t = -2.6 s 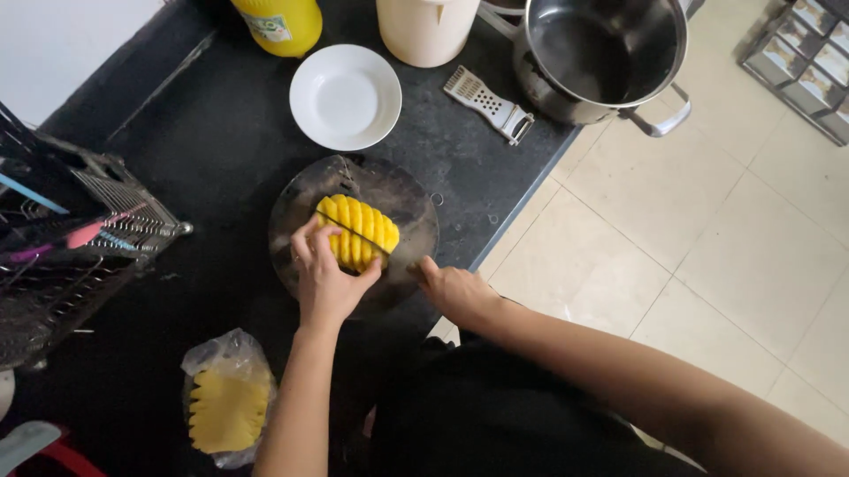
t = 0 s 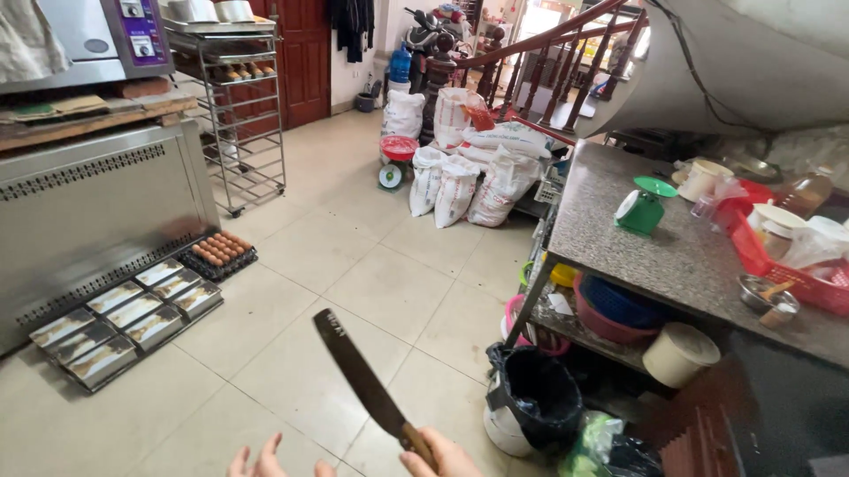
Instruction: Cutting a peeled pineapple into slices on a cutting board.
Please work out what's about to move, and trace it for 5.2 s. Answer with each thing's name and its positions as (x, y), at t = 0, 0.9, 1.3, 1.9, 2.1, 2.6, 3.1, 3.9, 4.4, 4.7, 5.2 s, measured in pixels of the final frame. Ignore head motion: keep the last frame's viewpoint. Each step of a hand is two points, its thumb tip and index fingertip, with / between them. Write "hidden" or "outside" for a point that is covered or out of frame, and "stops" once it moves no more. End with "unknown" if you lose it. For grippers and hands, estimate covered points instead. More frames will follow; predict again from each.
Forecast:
wooden-handled kitchen knife: (377, 399) (358, 271) (350, 215) (380, 201) (378, 199) (331, 204) (153, 282) outside hidden hidden hidden
left hand: (319, 464)/(277, 440) (301, 288)/(283, 258) (301, 232)/(283, 206) (334, 211)/(320, 185) (334, 210)/(319, 184) (288, 220)/(270, 198) (68, 395)/outside unknown
right hand: (407, 458)/(405, 440) (361, 313)/(365, 304) (353, 249)/(354, 251) (380, 230)/(380, 233) (379, 229)/(379, 231) (340, 233)/(341, 231) (196, 294)/(194, 299) outside unknown

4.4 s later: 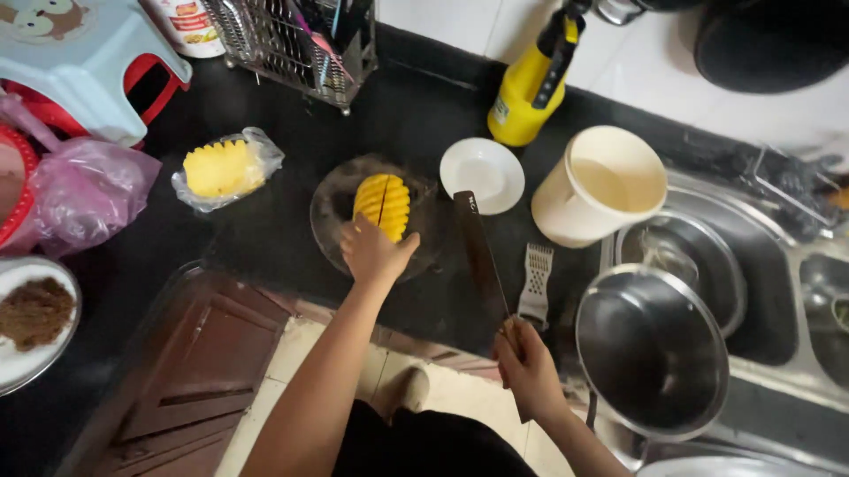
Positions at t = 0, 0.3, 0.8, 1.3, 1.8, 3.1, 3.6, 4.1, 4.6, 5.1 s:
wooden-handled kitchen knife: (492, 281) (484, 258) (463, 241) (431, 225) (410, 247) (408, 248) (405, 248) (401, 235) stops
peeled, grooved pineapple half: (381, 208) (383, 208) (384, 201) (387, 199) (394, 201) (393, 198) (393, 197) (394, 195) (390, 197) (388, 192)
left hand: (413, 236)/(360, 220) (416, 219)/(362, 193) (390, 229)/(373, 180) (381, 225)/(391, 175) (393, 213)/(400, 187) (391, 209)/(396, 187) (392, 208)/(398, 185) (393, 203)/(401, 186) (393, 205)/(404, 199) (384, 190)/(390, 168)
right hand: (499, 342)/(497, 338) (494, 312)/(497, 297) (450, 286)/(464, 276) (419, 258)/(435, 249) (406, 286)/(415, 282) (403, 287)/(413, 282) (400, 283)/(410, 282) (397, 267)/(405, 262) stops

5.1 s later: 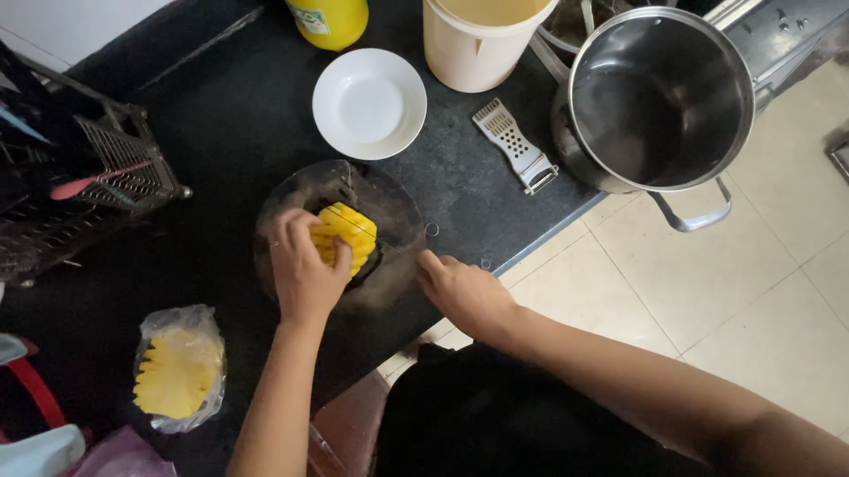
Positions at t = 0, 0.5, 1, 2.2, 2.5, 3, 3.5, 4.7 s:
wooden-handled kitchen knife: (394, 250) (398, 254) (384, 248) (389, 260) (376, 255) (387, 262) (385, 273) (369, 278)
peeled, grooved pineapple half: (342, 240) (345, 235) (343, 235) (342, 238) (341, 239) (335, 246) (336, 244) (326, 248)
left hand: (337, 243)/(319, 224) (348, 245)/(334, 229) (348, 242)/(353, 223) (341, 249)/(331, 240) (338, 251)/(340, 233) (329, 259)/(313, 220) (332, 263)/(321, 249) (321, 278)/(314, 255)
right hand: (426, 285)/(429, 272) (435, 290)/(439, 279) (415, 280)/(417, 267) (422, 290)/(426, 280) (411, 288)/(414, 279) (418, 299)/(425, 288) (420, 312)/(425, 301) (403, 321)/(408, 309)

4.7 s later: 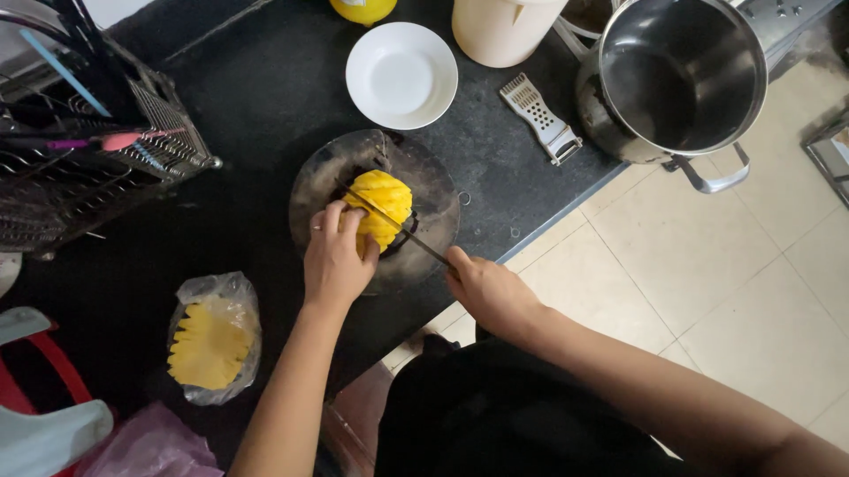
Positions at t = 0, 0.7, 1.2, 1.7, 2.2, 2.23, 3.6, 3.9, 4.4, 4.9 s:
wooden-handled kitchen knife: (415, 240) (432, 223) (428, 232) (461, 213) (427, 234) (422, 235) (407, 242) (407, 245) (399, 245) (396, 238)
small pineapple scrap: hidden (362, 199) (314, 188) (345, 187) (337, 184) stops
left hand: (369, 239)/(363, 216) (367, 210)/(358, 204) (315, 196)/(307, 193) (346, 195)/(347, 191) (337, 206)/(334, 201) (345, 210)/(340, 206) (367, 234)/(355, 218) (368, 234)/(354, 219) (364, 236)/(350, 222) (364, 243)/(347, 222)
right hand: (451, 281)/(454, 270) (460, 275)/(469, 264) (453, 277)/(462, 268) (484, 269)/(494, 259) (466, 284)/(472, 272) (463, 284)/(470, 274) (442, 278)/(447, 269) (446, 282)/(451, 275) (430, 277)/(434, 270) (438, 280)/(439, 268)

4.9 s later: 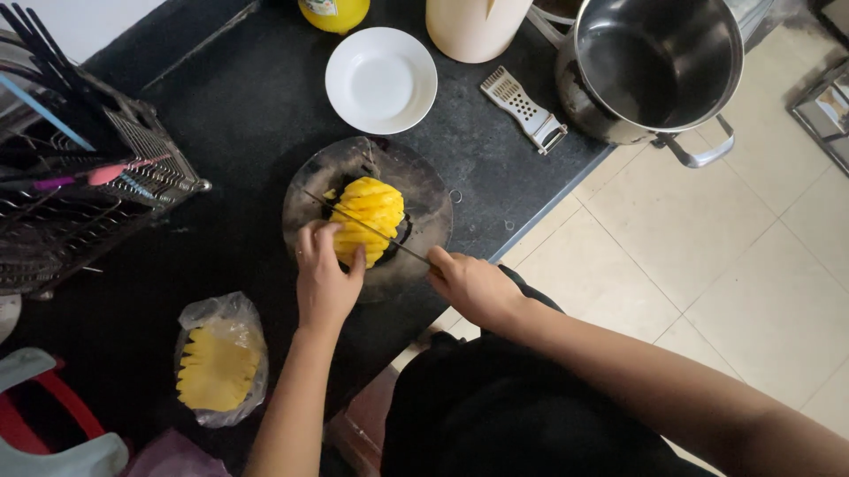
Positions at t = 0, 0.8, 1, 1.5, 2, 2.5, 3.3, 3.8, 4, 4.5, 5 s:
wooden-handled kitchen knife: (391, 241) (401, 255) (391, 254) (386, 251) (388, 251) (389, 253) (397, 266) (386, 257) (380, 252) (382, 255) (385, 268)
left hand: (360, 249)/(340, 230) (362, 249)/(345, 233) (360, 250)/(346, 233) (359, 252)/(352, 232) (357, 252)/(354, 235) (355, 252)/(349, 231) (363, 266)/(340, 246) (364, 266)/(340, 241) (364, 266)/(350, 240) (348, 268)/(314, 247) (350, 266)/(336, 254)
right hand: (437, 279)/(437, 267) (443, 291)/(442, 281) (433, 285)/(429, 275) (421, 282)/(422, 270) (420, 279)/(423, 271) (420, 281)/(424, 270) (435, 303)/(444, 295) (418, 285)/(422, 277) (419, 287)/(423, 276) (424, 299)/(435, 291) (425, 306)/(428, 295)

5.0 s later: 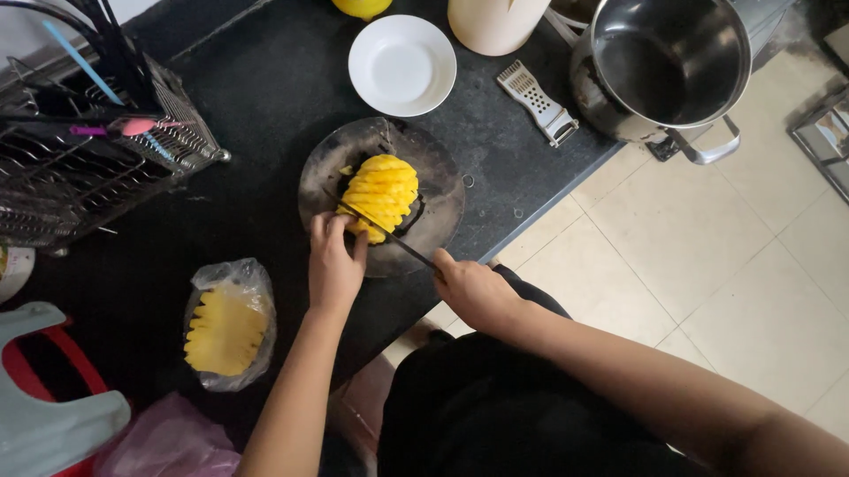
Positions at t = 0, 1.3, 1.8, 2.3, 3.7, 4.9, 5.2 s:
wooden-handled kitchen knife: (399, 242) (473, 202) (488, 226) (455, 240) (449, 237) (424, 138) (423, 106)
peeled, grooved pineapple half: (378, 197) (388, 197) (382, 197) (378, 191) (403, 180) (404, 75) (407, 53)
left hand: (365, 237)/(352, 224) (350, 233)/(396, 174) (337, 230)/(405, 158) (340, 229)/(405, 156) (400, 228)/(399, 137) (404, 114)/(386, 24) (408, 90)/(389, 14)
right hand: (437, 281)/(440, 272) (498, 255)/(509, 248) (509, 267)/(503, 277) (469, 272)/(463, 278) (460, 268)/(455, 273) (429, 151)/(426, 163) (428, 118)/(423, 127)

